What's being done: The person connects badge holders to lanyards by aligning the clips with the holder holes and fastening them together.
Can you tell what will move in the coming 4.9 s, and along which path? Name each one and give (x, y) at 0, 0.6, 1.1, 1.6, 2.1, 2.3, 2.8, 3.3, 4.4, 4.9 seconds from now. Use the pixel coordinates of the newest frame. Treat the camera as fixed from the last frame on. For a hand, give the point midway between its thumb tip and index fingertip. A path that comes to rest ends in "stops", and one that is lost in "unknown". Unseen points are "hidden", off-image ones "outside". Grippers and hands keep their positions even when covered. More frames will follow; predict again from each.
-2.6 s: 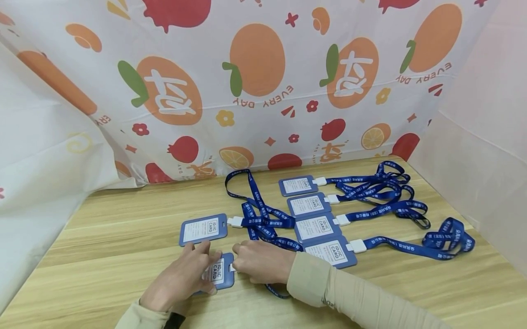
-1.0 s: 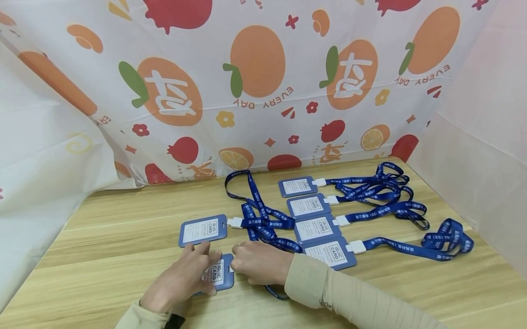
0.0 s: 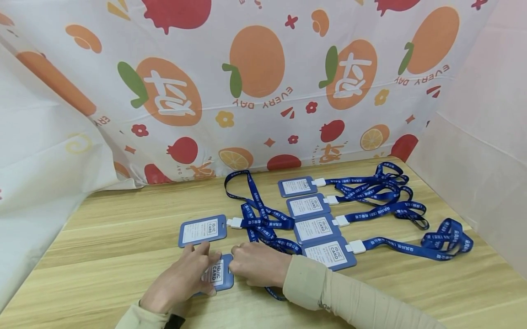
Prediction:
blue lanyard with white clip: (268, 288) (270, 289) (269, 289) (266, 282) (265, 281) (263, 278) (261, 264) stops
left hand: (204, 277) (203, 277) (204, 276) (204, 276) (204, 277) (204, 274) (202, 250) (198, 242) (195, 232) (195, 232)
right hand: (225, 273) (224, 274) (222, 275) (219, 271) (219, 269) (217, 269) (213, 250) (212, 240) (215, 229) (214, 224)

